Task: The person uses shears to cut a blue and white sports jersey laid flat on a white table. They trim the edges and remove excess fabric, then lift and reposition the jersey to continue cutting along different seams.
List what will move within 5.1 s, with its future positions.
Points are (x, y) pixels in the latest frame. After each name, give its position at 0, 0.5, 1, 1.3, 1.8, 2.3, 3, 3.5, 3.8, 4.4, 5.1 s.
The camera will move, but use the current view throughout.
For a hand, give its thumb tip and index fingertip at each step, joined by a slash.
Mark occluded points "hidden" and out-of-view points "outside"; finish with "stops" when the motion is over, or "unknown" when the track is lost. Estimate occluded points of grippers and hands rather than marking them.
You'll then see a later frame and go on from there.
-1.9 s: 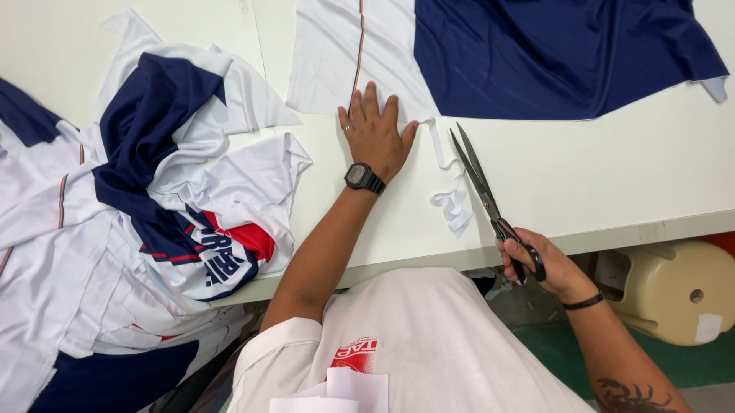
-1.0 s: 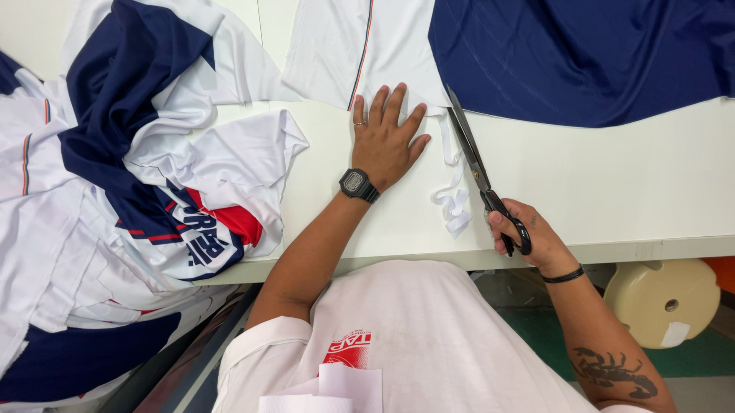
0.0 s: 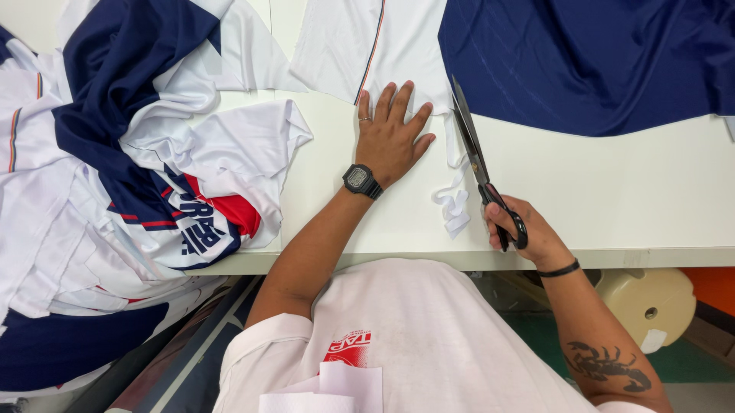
black-handled fabric shears: (482, 179) (472, 161) (468, 164) (464, 144) (461, 133) (485, 176) (536, 115) (673, 269) hidden hidden (524, 107)
navy number 19 jersey panel: (582, 63) (582, 63) (582, 63) (582, 63) (582, 63) (582, 63) (562, 15) (521, 148) (543, 26) (523, 29) (540, 52)
white fabric offcut with thin stripe: (372, 48) (372, 48) (372, 48) (372, 48) (372, 48) (372, 48) outside (304, 216) outside (296, 30) (352, 60)
left hand: (430, 137)/(427, 105) (429, 138)/(426, 106) (427, 137)/(424, 107) (428, 137)/(425, 106) (427, 136)/(424, 104) (433, 128)/(415, 94) (337, 81)/(330, 58) (221, 170)/(234, 170) outside (297, 163)/(293, 149) (376, 168)/(361, 124)
right hand: (486, 201)/(487, 221) (476, 180)/(478, 203) (466, 183)/(476, 205) (469, 162)/(470, 186) (461, 151)/(469, 177) (488, 204)/(494, 212) (519, 149)/(554, 143) (638, 268)/(651, 238) outside (655, 96)/(686, 89) (505, 146)/(543, 137)

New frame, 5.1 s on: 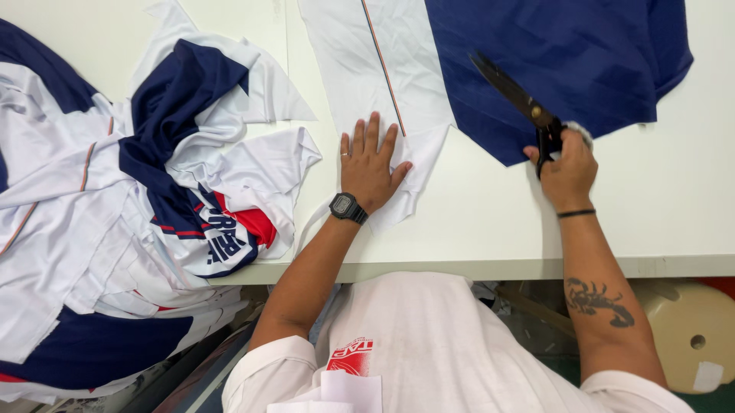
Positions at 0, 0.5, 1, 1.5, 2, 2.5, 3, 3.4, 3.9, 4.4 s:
black-handled fabric shears: (537, 114) (568, 204) (514, 293) (531, 180) (540, 222) (508, 280) (509, 284) (502, 272) (494, 251) (493, 250)
navy number 19 jersey panel: (546, 63) (548, 141) (527, 142) (511, 58) (526, 66) (429, 108) stops
white fabric offcut with thin stripe: (385, 75) (387, 134) (380, 138) (352, 104) (347, 100) (383, 143) stops
left hand: (405, 168)/(392, 129) (414, 253)/(397, 212) (371, 144)/(338, 107) (312, 20)/(291, 0) (280, 14)/outside (417, 196)/(392, 149) (454, 247)/(450, 202) (452, 210)/(443, 178) (445, 201)/(431, 170) (444, 200)/(429, 170)
right hand: (524, 150)/(559, 139) (539, 243)/(566, 234) (508, 335)/(514, 329) (522, 218)/(558, 190) (511, 267)/(543, 243) (516, 327)/(508, 323) (526, 330)/(517, 331) (512, 309)/(509, 310) (499, 279)/(503, 288) (497, 278)/(506, 289)

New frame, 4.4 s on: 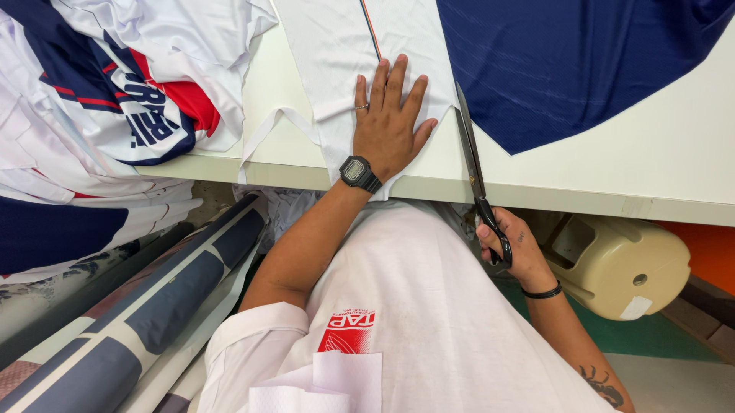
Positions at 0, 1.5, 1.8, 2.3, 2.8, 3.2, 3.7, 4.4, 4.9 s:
black-handled fabric shears: (478, 190) (468, 149) (465, 146) (468, 144) (461, 100) (461, 100) (456, 65) (446, 44) (437, 5)
left hand: (433, 122)/(422, 79) (430, 117)/(416, 73) (430, 116)/(414, 72) (430, 115)/(413, 72) (429, 112)/(411, 68) (430, 110)/(410, 67) stops
right hand: (476, 224)/(480, 233) (471, 182)/(472, 201) (465, 177)/(472, 199) (467, 174)/(477, 195) (465, 129)/(467, 155) (459, 132)/(469, 154) (466, 95)/(466, 125) (456, 71)/(458, 104) (446, 30)/(450, 67)

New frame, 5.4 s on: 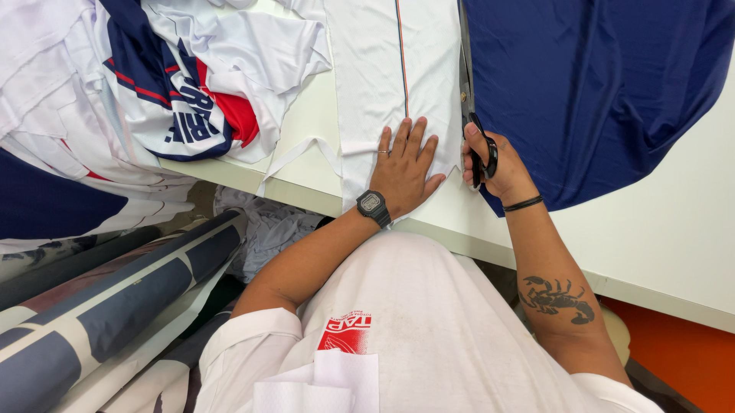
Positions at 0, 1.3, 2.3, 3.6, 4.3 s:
black-handled fabric shears: (467, 101) (475, 80) (468, 54) outside outside
right hand: (470, 123)/(466, 151) (477, 99)/(473, 131) (459, 77)/(468, 106) outside/(467, 42) outside/(463, 24)

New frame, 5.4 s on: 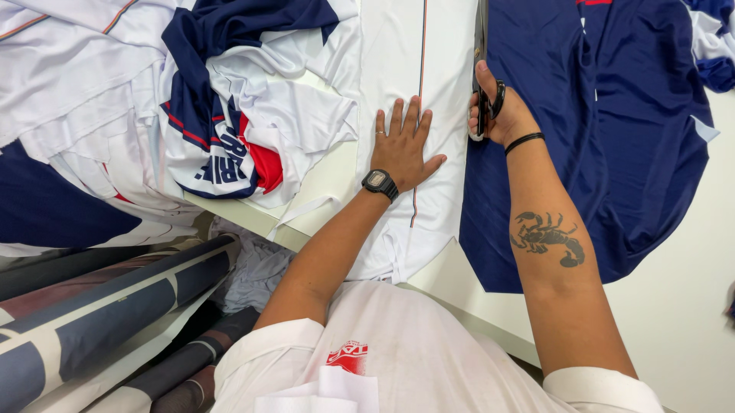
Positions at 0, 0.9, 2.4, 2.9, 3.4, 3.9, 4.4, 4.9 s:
black-handled fabric shears: (480, 55) (480, 37) outside outside outside (499, 16) (539, 299) (649, 323)
navy number 19 jersey panel: (597, 140) (597, 140) (597, 140) (597, 140) (597, 140) (597, 140) (597, 140) (561, 233)
white fabric offcut with thin stripe: (419, 103) (419, 103) (419, 103) (419, 103) (419, 103) (426, 184) hidden hidden
left hand: (441, 158)/(425, 110) (442, 155)/(425, 107) (437, 150)/(419, 99) (441, 150)/(422, 97) (437, 168)/(418, 114) (405, 277)/(399, 254) (344, 276)/(325, 273) (402, 150)/(408, 113)
right hand: (481, 59)/(476, 99) (483, 36)/(477, 79) outside/(480, 5) outside outside (488, 63)/(506, 74) (566, 186)/(597, 177) (563, 335)/(594, 349)

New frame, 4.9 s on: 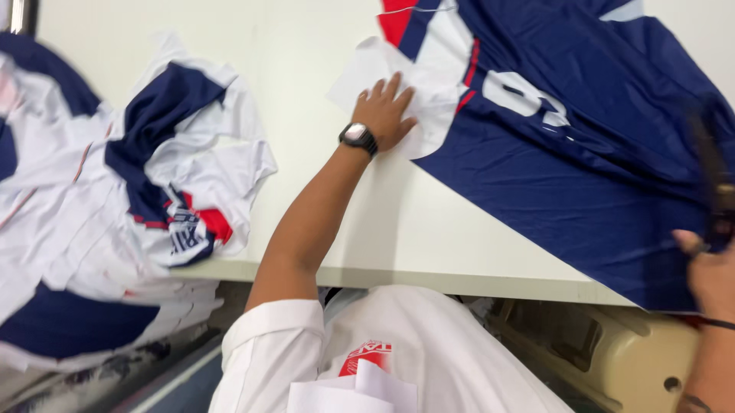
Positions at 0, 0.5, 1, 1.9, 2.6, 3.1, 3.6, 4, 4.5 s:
black-handled fabric shears: (719, 189) (698, 250) (732, 185) (617, 219) (408, 328) (393, 316) (393, 312) (398, 318) (411, 322)
navy number 19 jersey panel: (574, 132) (576, 138) (587, 90) (514, 189) (460, 216) stops
left hand: (411, 124)/(406, 94) (407, 142)/(389, 106) (438, 41)/(416, 18) (388, 238)/(391, 216) (399, 261)/(415, 231) (395, 260)/(411, 231) stops
right hand: (635, 236)/(675, 238) (655, 282)/(702, 299) (690, 181)/(732, 180) (571, 260)/(612, 261) (387, 370)/(378, 370) (372, 336)/(361, 348) (371, 331)/(362, 344) (379, 336)/(372, 352) (395, 348)/(390, 359)

